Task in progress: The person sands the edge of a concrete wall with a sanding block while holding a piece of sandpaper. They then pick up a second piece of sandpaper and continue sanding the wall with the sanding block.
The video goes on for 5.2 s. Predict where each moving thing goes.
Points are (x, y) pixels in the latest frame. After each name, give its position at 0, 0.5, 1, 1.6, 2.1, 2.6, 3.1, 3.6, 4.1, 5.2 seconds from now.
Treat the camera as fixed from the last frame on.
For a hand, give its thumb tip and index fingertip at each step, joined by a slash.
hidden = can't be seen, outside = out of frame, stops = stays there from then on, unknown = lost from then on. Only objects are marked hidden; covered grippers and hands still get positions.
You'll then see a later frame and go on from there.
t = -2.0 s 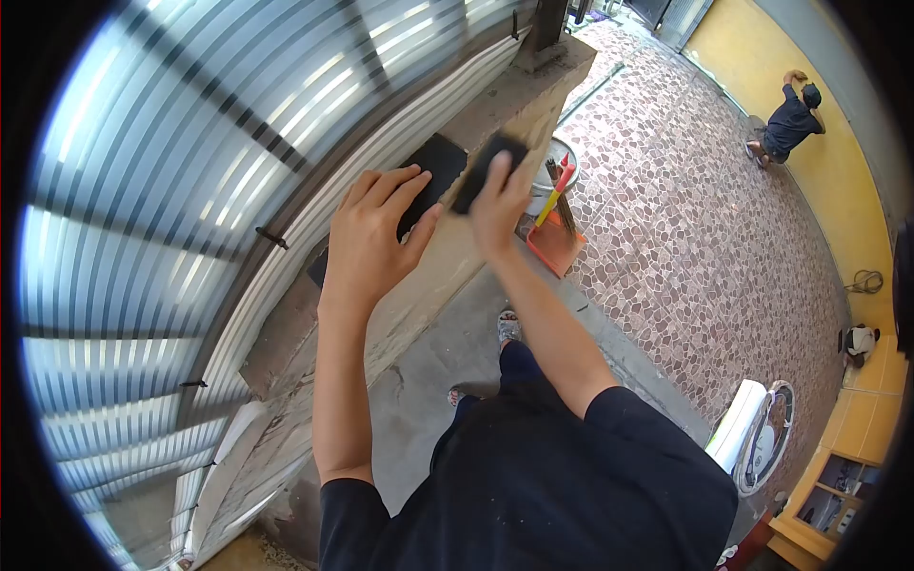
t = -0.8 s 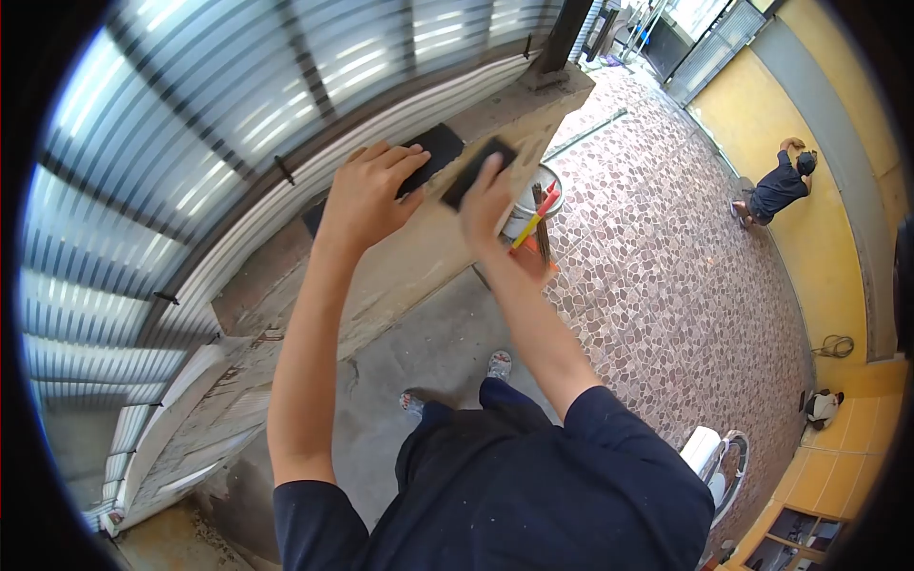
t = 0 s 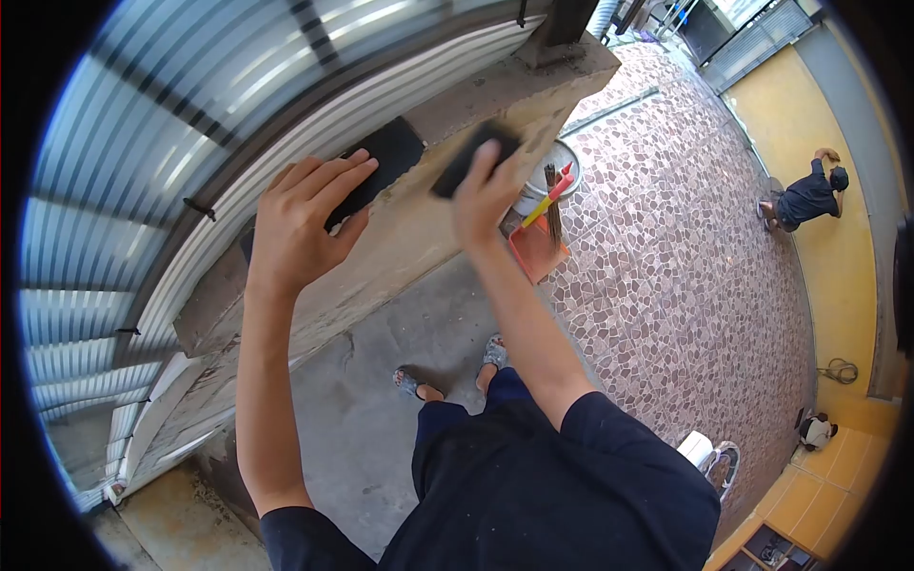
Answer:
black sanding block: (473, 158) (482, 153) (480, 150) (476, 157) (515, 136) (456, 175) (473, 166) (529, 127) (533, 122) (475, 161)
right hand: (506, 131)/(509, 129) (509, 138)/(504, 144) (511, 139)/(533, 124) (515, 143)/(528, 135) (540, 132)/(544, 126) (503, 155)/(513, 147) (516, 151)/(516, 142) (553, 124)/(550, 122) (559, 115)/(568, 114) (518, 142)/(531, 134)

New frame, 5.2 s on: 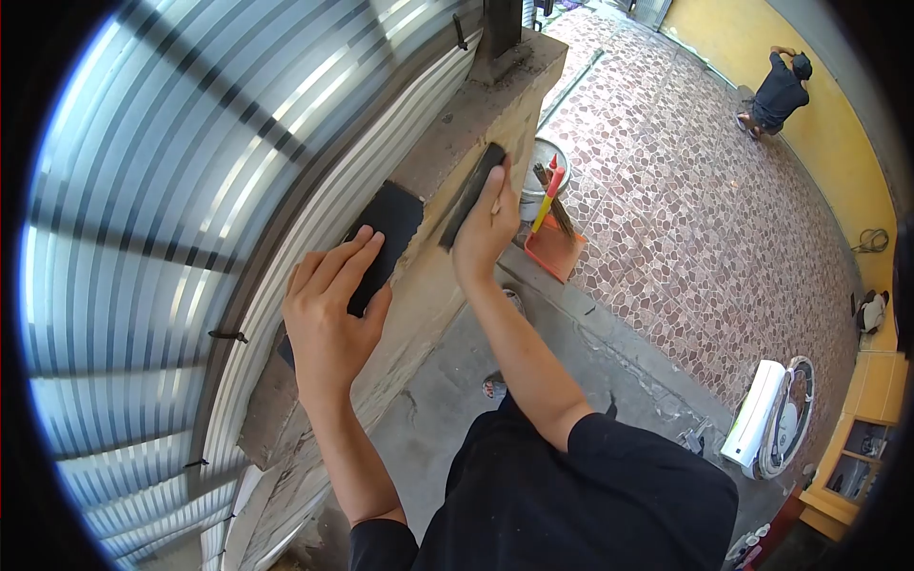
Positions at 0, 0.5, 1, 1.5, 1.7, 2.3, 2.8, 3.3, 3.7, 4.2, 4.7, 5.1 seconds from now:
black sanding block: (471, 196) (469, 190) (487, 161) (481, 164) (435, 238) (474, 172) (427, 245) (447, 210) (433, 234) (420, 261) (443, 222) (442, 219)
right hand: (504, 163)/(512, 149) (492, 168)/(503, 152) (501, 150)/(515, 133) (492, 158)/(509, 136) (465, 202)/(483, 174) (484, 166)/(502, 143) (451, 213)/(469, 185) (464, 201)/(488, 165) (446, 230)/(476, 192) (437, 246)/(462, 207) (452, 222)/(474, 189) (450, 217)/(474, 182)

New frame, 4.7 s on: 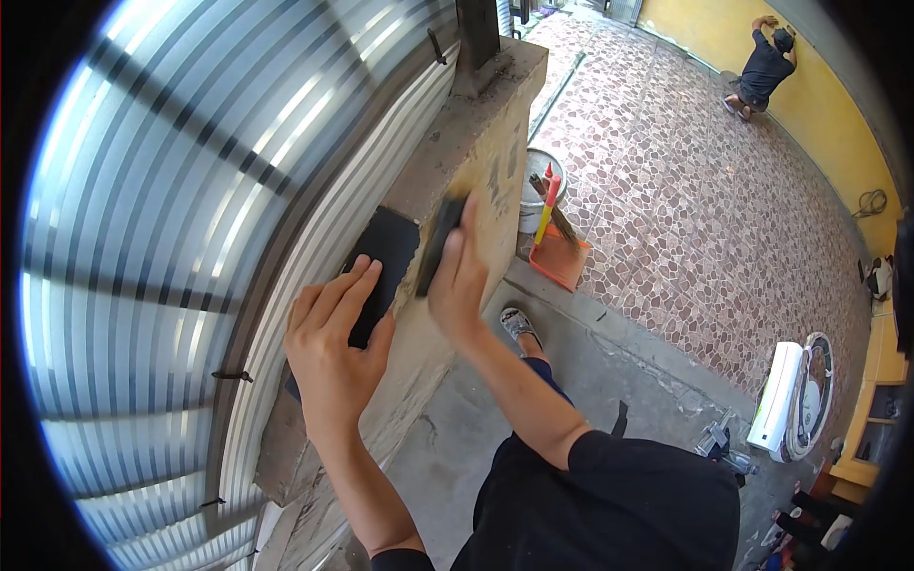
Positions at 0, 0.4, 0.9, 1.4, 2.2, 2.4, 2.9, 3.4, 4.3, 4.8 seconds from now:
black sanding block: (441, 243) (440, 240) (447, 216) (437, 236) (465, 191) (415, 290) (444, 221) (451, 212) (436, 249) (434, 267)
right hand: (450, 242)/(470, 206) (448, 237)/(469, 199) (454, 218)/(478, 180) (454, 222)/(477, 184) (471, 198)/(497, 160) (435, 266)/(461, 218) (446, 228)/(469, 186) (454, 220)/(472, 187) (451, 238)/(466, 200) (446, 253)/(462, 213)

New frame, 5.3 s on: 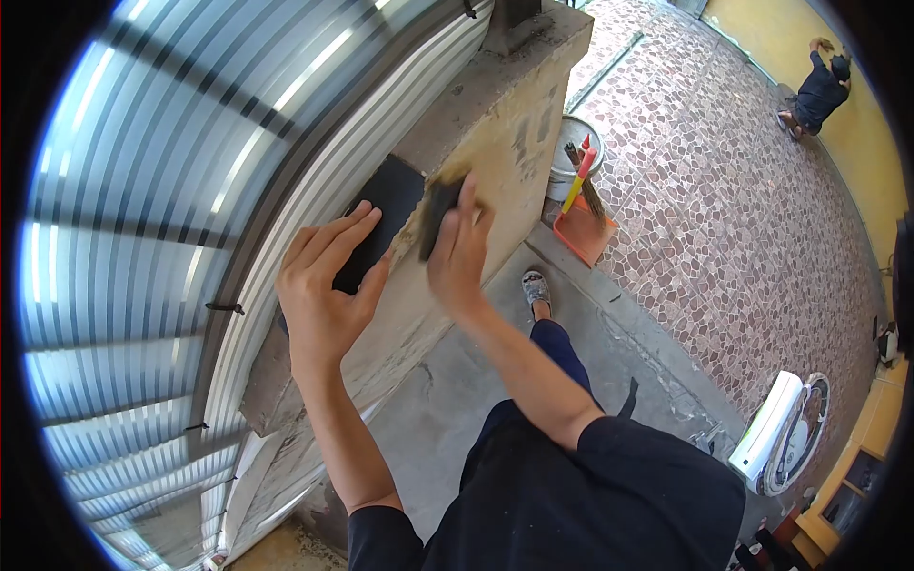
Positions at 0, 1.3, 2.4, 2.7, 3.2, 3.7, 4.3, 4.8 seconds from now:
black sanding block: (441, 214) (421, 238) (454, 179) (474, 162) (506, 121) (512, 113) (471, 177) (472, 183)
left hand: (377, 254)/(374, 214) (381, 254)/(373, 216) (388, 251)/(366, 213) (387, 252)/(368, 214) (382, 255)/(373, 216) (392, 256)/(375, 220) (397, 251)/(376, 218) (394, 248)/(377, 219)
right hand: (453, 206)/(475, 163) (432, 232)/(452, 191) (459, 185)/(489, 148) (476, 166)/(507, 129) (509, 129)/(533, 99) (516, 123)/(542, 90) (483, 169)/(511, 134) (488, 171)/(517, 135)

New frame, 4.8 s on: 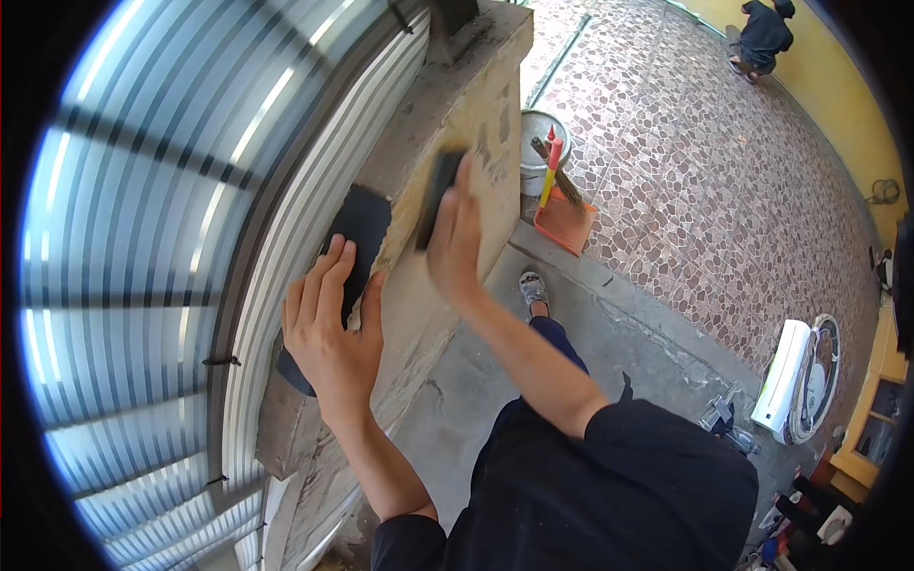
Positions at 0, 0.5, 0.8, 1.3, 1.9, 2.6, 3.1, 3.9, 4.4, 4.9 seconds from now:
black sanding block: (440, 197) (454, 168) (509, 72) (517, 56) (496, 104) (529, 55) (531, 52) (523, 50) (526, 41) (521, 55)
right hand: (453, 183)/(475, 141) (472, 154)/(490, 116) (514, 73)/(534, 48) (527, 56)/(536, 42) (518, 95)/(540, 66) (541, 50)/(545, 45) (537, 50)/(545, 43) (527, 51)/(541, 36) (532, 42)/(548, 25) (528, 55)/(542, 37)

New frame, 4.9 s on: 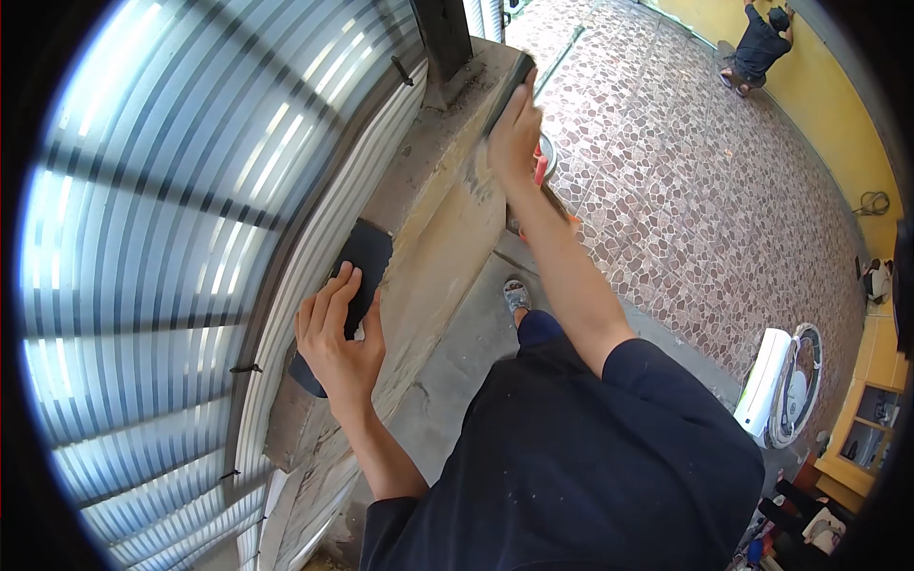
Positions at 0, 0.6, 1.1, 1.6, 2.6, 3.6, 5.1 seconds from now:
black sanding block: (508, 94) (482, 153) (479, 150) (482, 141) (492, 129) (513, 95) (445, 191)
right hand: (515, 96)/(529, 75) (497, 146)/(513, 118) (495, 143)/(513, 113) (491, 136)/(508, 106) (502, 113)/(521, 90) (521, 90)/(535, 79) (446, 194)/(473, 157)

